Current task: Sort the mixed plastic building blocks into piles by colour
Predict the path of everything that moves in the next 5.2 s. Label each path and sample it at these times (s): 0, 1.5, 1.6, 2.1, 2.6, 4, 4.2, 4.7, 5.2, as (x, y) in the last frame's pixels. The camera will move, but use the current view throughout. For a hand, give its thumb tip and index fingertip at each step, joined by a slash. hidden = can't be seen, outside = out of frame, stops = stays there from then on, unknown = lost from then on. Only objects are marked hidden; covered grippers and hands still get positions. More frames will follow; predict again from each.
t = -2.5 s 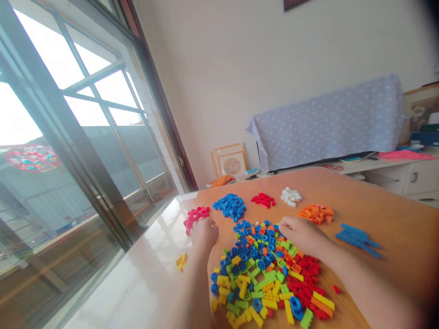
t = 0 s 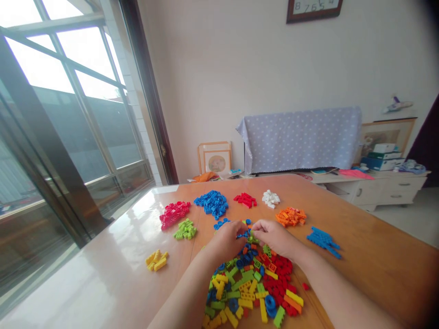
left hand: (243, 241)/(247, 234) (181, 232)/(183, 230) (181, 233)/(183, 232) (204, 222)/(205, 218) (227, 240)/(232, 236) (228, 239)/(232, 241) (227, 236)/(230, 239) (224, 240)/(229, 239) (214, 216)/(214, 215)
right hand: (254, 234)/(253, 235) (254, 229)/(254, 236) (254, 229)/(255, 236) (266, 227)/(264, 229) (263, 243)/(259, 239) (263, 244)/(259, 242) (261, 244)/(259, 242) (259, 242)/(258, 241) (259, 238)/(258, 238)

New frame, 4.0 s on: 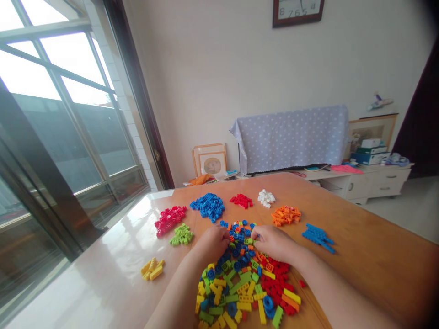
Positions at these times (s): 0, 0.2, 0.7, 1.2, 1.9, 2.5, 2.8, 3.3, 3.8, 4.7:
left hand: (225, 242)/(229, 244) (224, 239)/(227, 242) (221, 243)/(226, 242) (210, 219)/(210, 218) (208, 202)/(205, 203) (207, 211)/(206, 212) (196, 245)/(196, 250) (213, 243)/(211, 259) (205, 226)/(211, 231) (218, 237)/(221, 238)
right hand: (259, 244)/(255, 243) (258, 245)/(256, 242) (256, 243)/(255, 242) (256, 239)/(255, 239) (255, 231)/(251, 231) (255, 232)/(251, 232) (253, 235)/(251, 235) (252, 236)/(251, 238) (231, 272)/(228, 263) (223, 282)/(218, 284)

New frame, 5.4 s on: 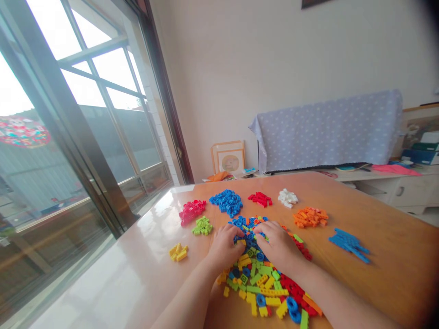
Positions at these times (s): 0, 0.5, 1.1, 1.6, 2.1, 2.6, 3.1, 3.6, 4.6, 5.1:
small yellow block: hidden (242, 233) hidden hidden (173, 250) hidden hidden hidden hidden hidden
left hand: (239, 247)/(244, 239) (240, 234)/(243, 233) (219, 224)/(220, 221) (176, 243)/(178, 240) (175, 250)/(177, 245) (208, 249)/(212, 247) (236, 257)/(241, 257) (235, 260)/(242, 256) (237, 258)/(242, 254) (237, 257)/(242, 254)
right hand: (261, 235)/(256, 236) (259, 235)/(255, 237) (259, 237)/(254, 237) (260, 235)/(256, 237) (260, 234)/(256, 235) (263, 235)/(257, 236) (255, 253)/(251, 255) (257, 257)/(251, 255) (267, 238)/(262, 238) (279, 237)/(280, 240)

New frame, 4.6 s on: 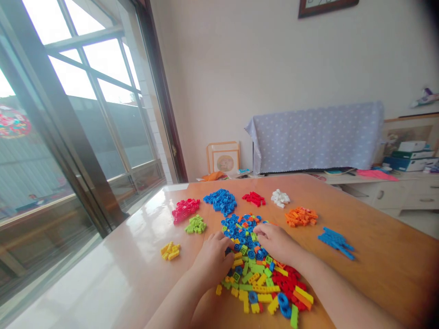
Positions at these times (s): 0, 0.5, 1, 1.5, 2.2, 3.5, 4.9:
left hand: (231, 256)/(236, 252) (231, 255)/(236, 252) (232, 254)/(237, 253) (234, 251)/(237, 251) (234, 249)/(237, 249) (227, 243)/(230, 244) (221, 236)/(224, 236)
right hand: (261, 237)/(255, 236) (272, 235)/(273, 239) (264, 242)/(265, 243) (269, 227)/(273, 232) (293, 220)/(293, 224) (312, 207)/(307, 203) (313, 236)/(309, 226)

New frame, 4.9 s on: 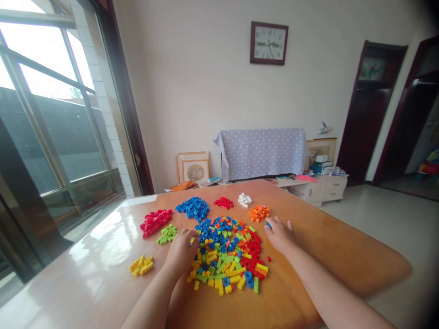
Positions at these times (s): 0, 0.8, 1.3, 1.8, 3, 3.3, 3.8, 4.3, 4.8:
small red brick: hidden hidden hidden hidden hidden (244, 242) (238, 234) (229, 214) (228, 205)
left hand: (197, 238)/(200, 238) (212, 246)/(211, 239) (210, 245)/(211, 241) (210, 245)/(210, 241) (210, 244)/(212, 240) (210, 243)/(211, 240) (210, 242)/(211, 237) (209, 244)/(210, 240) (207, 245)/(208, 241)
right hand: (267, 226)/(265, 219) (233, 244)/(229, 233) (235, 226)/(233, 221) (239, 219)/(235, 217) (250, 240)/(248, 238) (249, 245)/(248, 244) (242, 236)/(240, 234) (231, 215)/(232, 215) (228, 200)/(228, 202)

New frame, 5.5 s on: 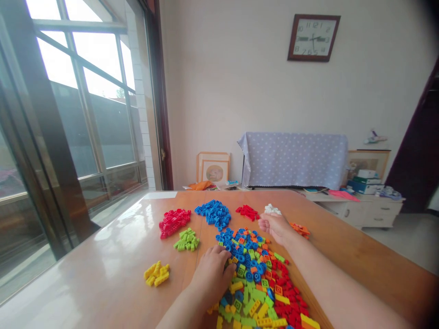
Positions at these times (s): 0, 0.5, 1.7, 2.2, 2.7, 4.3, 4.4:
left hand: (235, 264)/(235, 259) (239, 265)/(236, 252) (239, 266)/(243, 259) (246, 269)/(249, 251) (248, 270)/(251, 260) (218, 231)/(214, 234) (217, 229)/(214, 231)
right hand: (260, 214)/(261, 216) (271, 241)/(271, 243) (258, 246)/(259, 258) (255, 249)/(257, 264) (250, 261)/(252, 274) (267, 251)/(270, 259) (268, 250)/(271, 257)

